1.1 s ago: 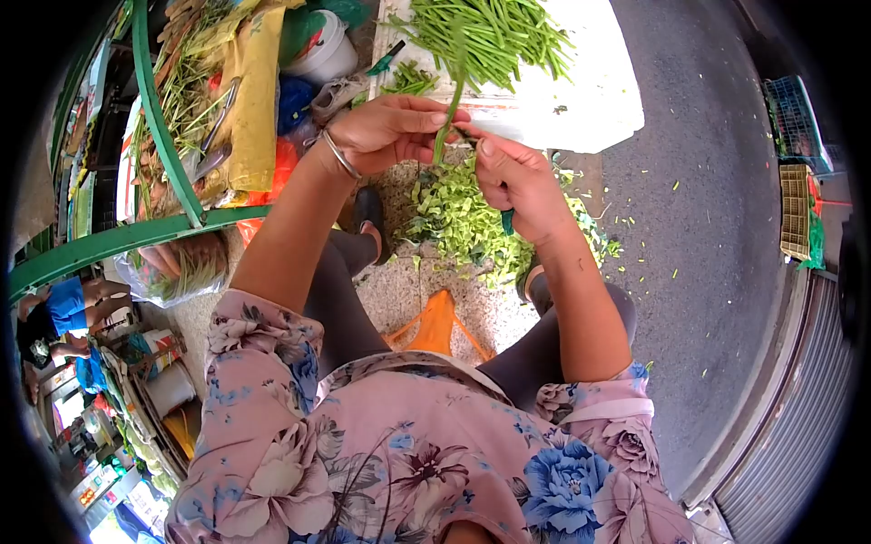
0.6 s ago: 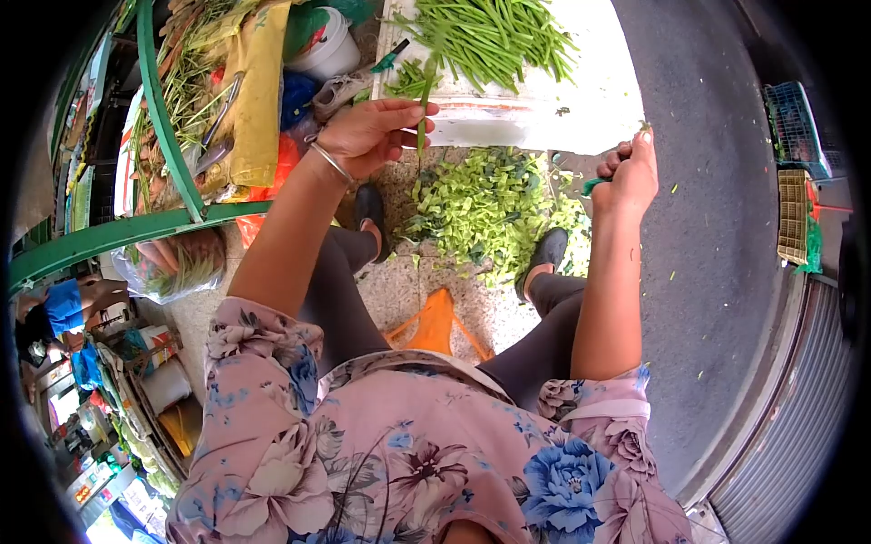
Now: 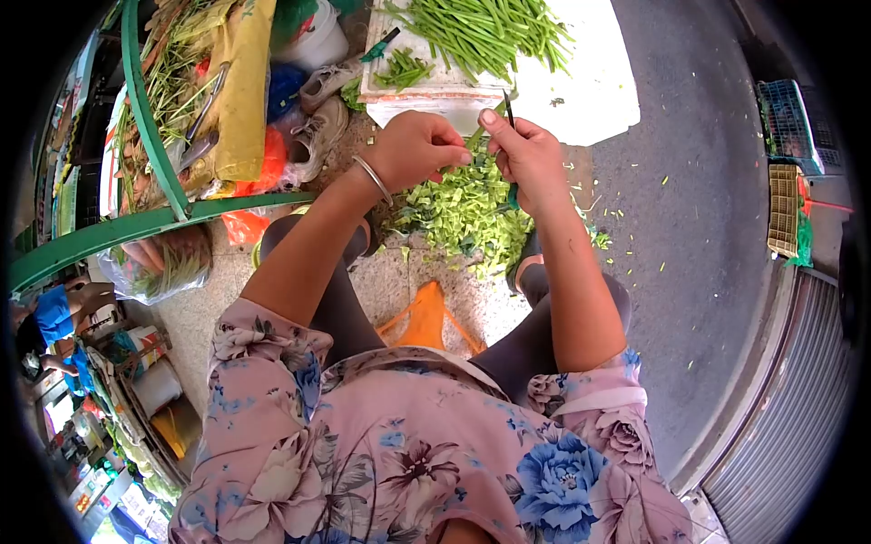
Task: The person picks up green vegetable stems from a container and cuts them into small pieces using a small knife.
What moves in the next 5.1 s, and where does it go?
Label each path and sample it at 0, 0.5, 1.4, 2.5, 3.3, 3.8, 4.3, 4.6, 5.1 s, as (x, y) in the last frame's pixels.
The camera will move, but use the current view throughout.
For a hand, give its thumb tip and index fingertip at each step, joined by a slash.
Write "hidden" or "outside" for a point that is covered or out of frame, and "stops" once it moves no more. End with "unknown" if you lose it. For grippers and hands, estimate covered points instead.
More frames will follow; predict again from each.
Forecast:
small knife with teal handle: (512, 150) (525, 154) (520, 160) (514, 133) (495, 149) (559, 142) (522, 149) (521, 152) (493, 155)
green vegetable stem: (474, 140) (470, 128) (461, 111) (473, 123) (449, 124) (388, 116) (472, 141) (474, 131) (447, 123)
left hand: (469, 156)/(458, 156) (449, 97)/(453, 102) (460, 106)/(466, 107) (454, 130)/(452, 117) (433, 97)/(433, 95) (374, 100)/(377, 99) (481, 138)/(474, 143) (478, 143)/(475, 137) (451, 119)/(454, 117)
right hand: (489, 117)/(489, 135) (518, 116)/(512, 128) (508, 109)/(494, 122) (486, 129)/(484, 120) (471, 136)/(469, 124) (566, 104)/(556, 103) (488, 128)/(496, 121) (488, 128)/(491, 131) (467, 150)/(474, 138)

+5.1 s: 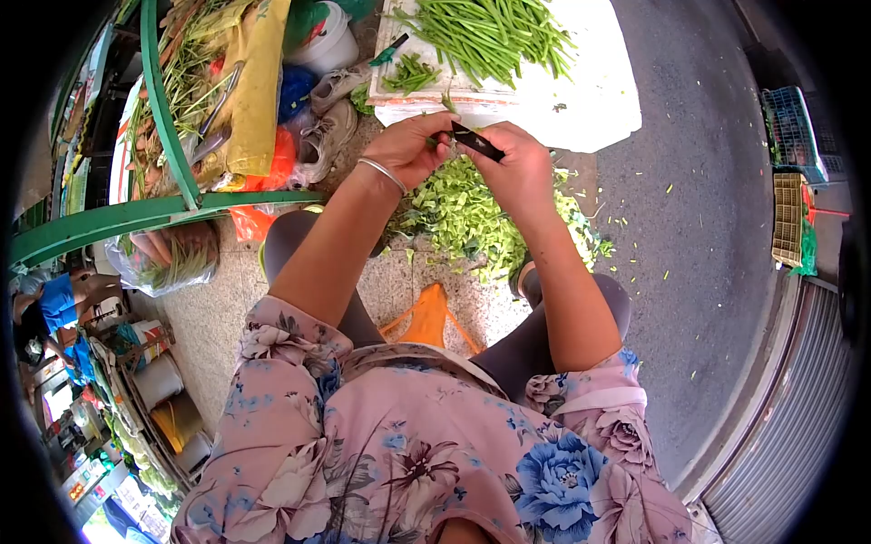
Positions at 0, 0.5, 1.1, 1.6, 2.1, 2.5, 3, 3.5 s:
small knife with teal handle: (493, 152) (563, 154) (498, 149) (494, 149) (542, 136) (486, 155) (561, 127) (539, 133)
green vegetable stem: (449, 122) (448, 128) (457, 122) (463, 139) (436, 126) (445, 131) (424, 140) (402, 68)
left hand: (453, 118)/(456, 117) (443, 125)/(450, 122) (450, 119)/(451, 115) (463, 134)/(463, 130) (440, 127)/(443, 131) (446, 131)/(452, 133) (427, 141)/(430, 144) (396, 54)/(385, 61)
right hand: (468, 148)/(474, 136) (563, 102)/(560, 103) (468, 140)/(472, 137) (468, 156)/(479, 158) (515, 124)/(515, 126) (462, 156)/(467, 150) (540, 119)/(543, 128) (528, 127)/(533, 138)

